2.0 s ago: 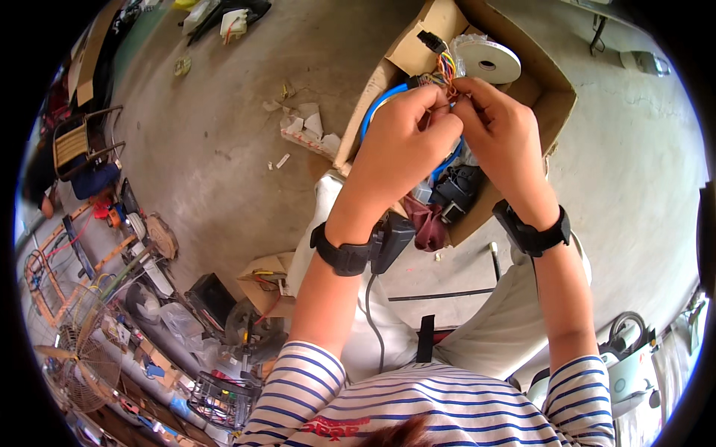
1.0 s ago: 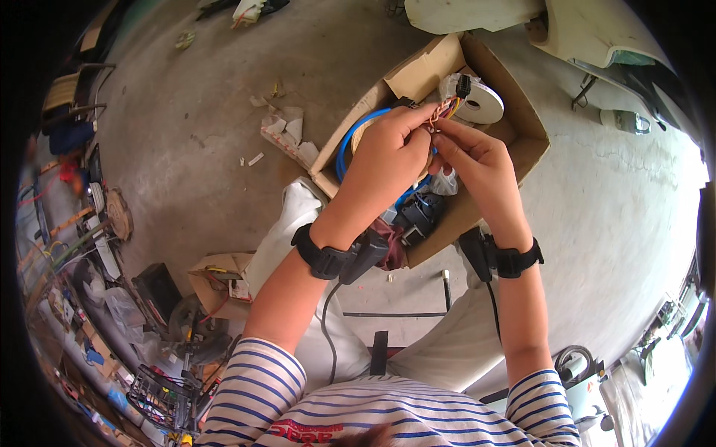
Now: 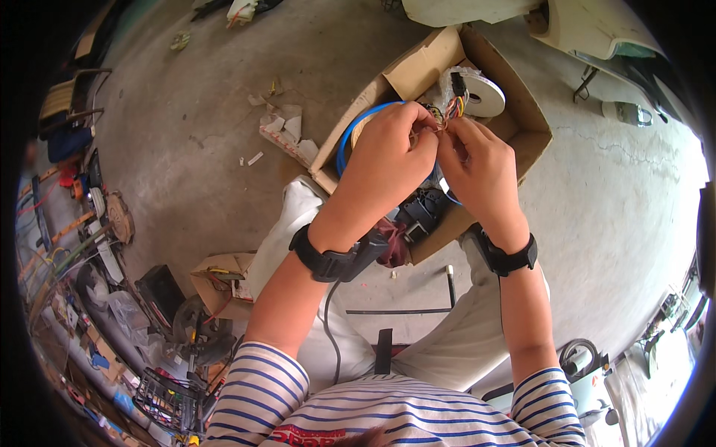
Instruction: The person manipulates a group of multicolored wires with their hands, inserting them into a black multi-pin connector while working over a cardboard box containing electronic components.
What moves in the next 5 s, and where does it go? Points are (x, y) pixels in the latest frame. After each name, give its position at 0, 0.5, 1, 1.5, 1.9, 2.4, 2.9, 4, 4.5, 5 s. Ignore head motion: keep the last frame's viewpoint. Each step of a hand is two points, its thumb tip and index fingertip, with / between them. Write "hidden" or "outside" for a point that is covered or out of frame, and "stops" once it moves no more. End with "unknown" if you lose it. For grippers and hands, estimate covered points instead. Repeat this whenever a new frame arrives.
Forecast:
multicolored wire harness with black connectors: (449, 114) (440, 112) (442, 122) (440, 123) (420, 124) (403, 104) (424, 124) (471, 171) (498, 144) (477, 159)
left hand: (428, 129)/(425, 122) (421, 126)/(427, 129) (420, 132)/(424, 139) (425, 152)/(423, 143) (431, 156)/(418, 144) (422, 141)/(409, 136) (434, 150)/(422, 154) (469, 194)/(473, 188) (501, 154)/(500, 164) (467, 181)/(458, 192)
right hand: (440, 137)/(446, 135) (439, 134)/(442, 130) (435, 141)/(438, 146) (439, 137)/(432, 153) (445, 129)/(434, 141) (433, 137)/(418, 132) (449, 151)/(438, 144) (489, 192)/(491, 182) (505, 168)/(496, 160) (481, 170)/(476, 165)

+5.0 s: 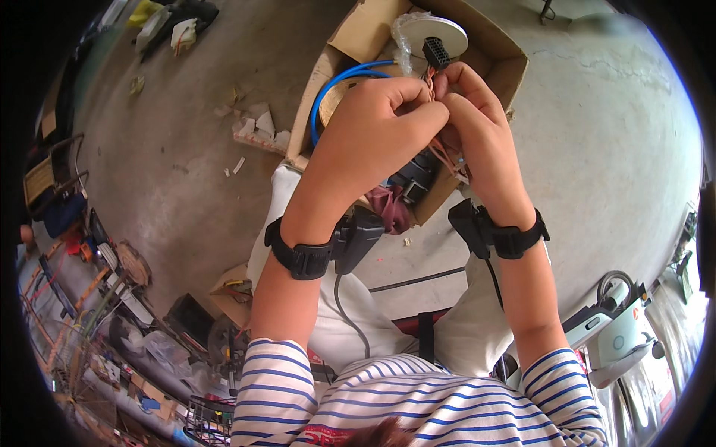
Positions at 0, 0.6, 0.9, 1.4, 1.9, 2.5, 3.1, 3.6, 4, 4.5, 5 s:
multicolored wire harness with black connectors: (431, 83) (395, 73) (386, 76) (380, 82) (393, 68) (393, 73) (388, 74) (389, 72) (381, 72) stops
left hand: (428, 109)/(422, 124) (385, 115)/(390, 89) (391, 124)/(379, 89) (391, 121)/(376, 94) (388, 90)/(387, 83) (386, 94)/(384, 78) (379, 95)/(379, 87) (387, 100)/(377, 90) (376, 96)/(371, 79) (380, 84)/(374, 91) (377, 89)/(375, 82)
right hand: (439, 93)/(432, 90) (399, 97)/(395, 89) (394, 96)/(388, 88) (398, 97)/(391, 92) (408, 81)/(400, 77) (403, 91)/(399, 79) (394, 96)/(389, 85) (389, 92)/(391, 90) (388, 93)/(392, 79) (385, 97)/(387, 87) (389, 100)/(387, 76)

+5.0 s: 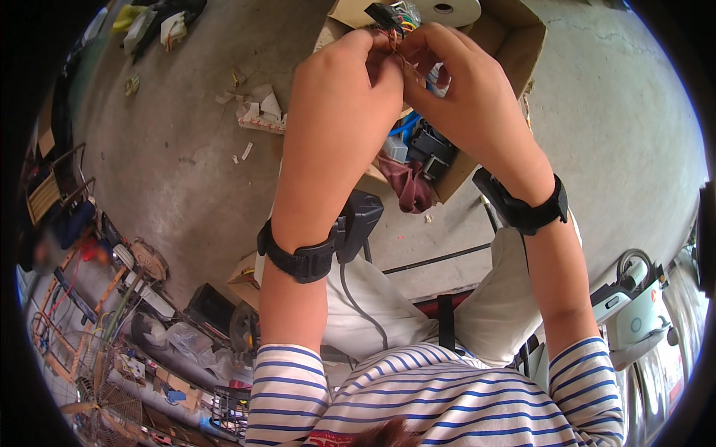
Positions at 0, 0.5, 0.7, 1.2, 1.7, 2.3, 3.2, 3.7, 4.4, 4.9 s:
multicolored wire harness with black connectors: (394, 38) (388, 38) (390, 39) (391, 42) (402, 46) (398, 45) (403, 64) (395, 44) (406, 84) (411, 92)
left hand: (391, 58)/(387, 52) (385, 57)/(378, 53) (388, 58)/(377, 55) (393, 61)/(380, 60) (392, 68)/(386, 64) (396, 58)/(383, 63) (403, 86)/(383, 95) (396, 65)/(381, 64) (377, 97)/(398, 85) (389, 95)/(395, 85)
right hand: (407, 71)/(401, 44) (408, 71)/(406, 48) (411, 72)/(405, 54) (418, 64)/(412, 45) (415, 67)/(422, 63) (416, 65)/(416, 52) (445, 71)/(415, 61) (425, 65)/(402, 49) (431, 87)/(415, 87) (422, 89)/(423, 88)

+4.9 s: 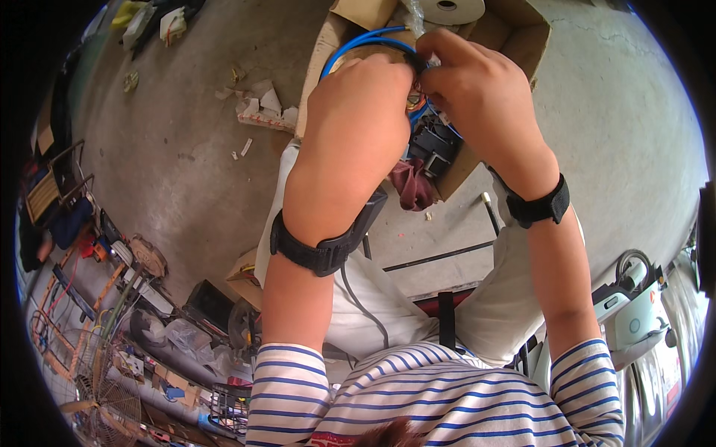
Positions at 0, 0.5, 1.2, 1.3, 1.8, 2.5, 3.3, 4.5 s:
multicolored wire harness with black connectors: (416, 89) (403, 29) (414, 20) (409, 25) (424, 35) (426, 32) (452, 30) (399, 11)
left hand: (393, 92)/(400, 81) (400, 45)/(392, 42) (400, 14)/(427, 49) (401, 19)/(430, 50) (433, 61)/(448, 90) (409, 50)/(406, 46) (450, 63)/(441, 41) outside
right hand: (427, 87)/(428, 86) (449, 38)/(425, 31) (431, 36)/(410, 30) (431, 43)/(415, 28) (442, 41)/(419, 37) (432, 34)/(421, 47) (461, 25)/(442, 19) (418, 62)/(404, 69)

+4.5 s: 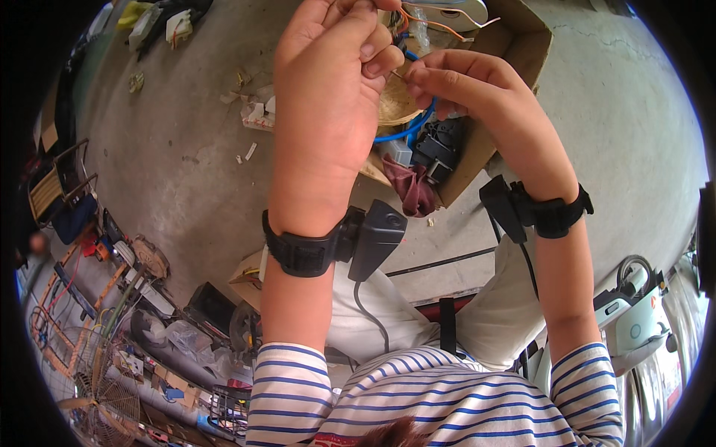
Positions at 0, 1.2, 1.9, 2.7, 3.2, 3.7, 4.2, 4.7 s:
multicolored wire harness with black connectors: (403, 22) (379, 23) (376, 16) (370, 11) (369, 12) (381, 12) (387, 57) (383, 39)
left hand: (362, 9)/outside (347, 14)/outside (338, 9)/outside (333, 4)/outside (336, 5)/outside (351, 7)/outside outside outside
right hand: (421, 73)/(408, 79) (413, 71)/(397, 73) (412, 78)/(409, 65) (423, 69)/(413, 49) (428, 67)/(413, 67) (418, 80)/(411, 70) (417, 73)/(407, 66) (428, 66)/(419, 57)

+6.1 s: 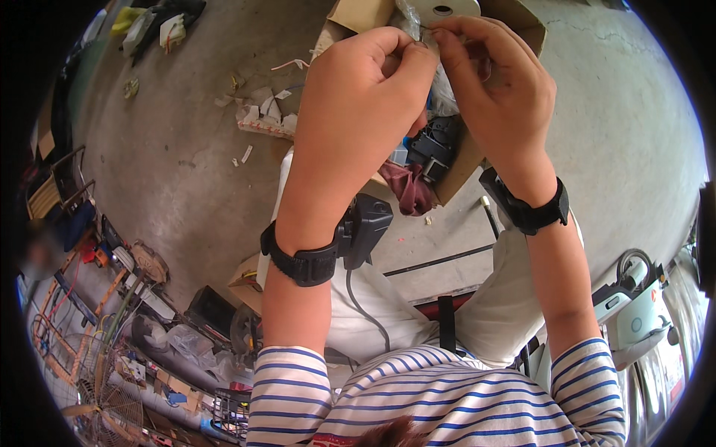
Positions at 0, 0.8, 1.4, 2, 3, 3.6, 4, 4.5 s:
multicolored wire harness with black connectors: (403, 51) (409, 47) (411, 46) (412, 43) (416, 39) (418, 59) (425, 66) (409, 53)
left hand: (428, 52)/(431, 76) (426, 52)/(427, 74) (427, 54)/(420, 79) (424, 50)/(421, 76) (428, 52)/(419, 81) (410, 50)/(416, 89) (418, 68)/(417, 94) (391, 37)/(374, 85)
right hand: (440, 38)/(440, 25) (438, 41)/(438, 25) (436, 45)/(433, 28) (441, 40)/(430, 27) (452, 31)/(426, 34) (463, 38)/(422, 41) (463, 40)/(422, 45) (454, 40)/(415, 39)

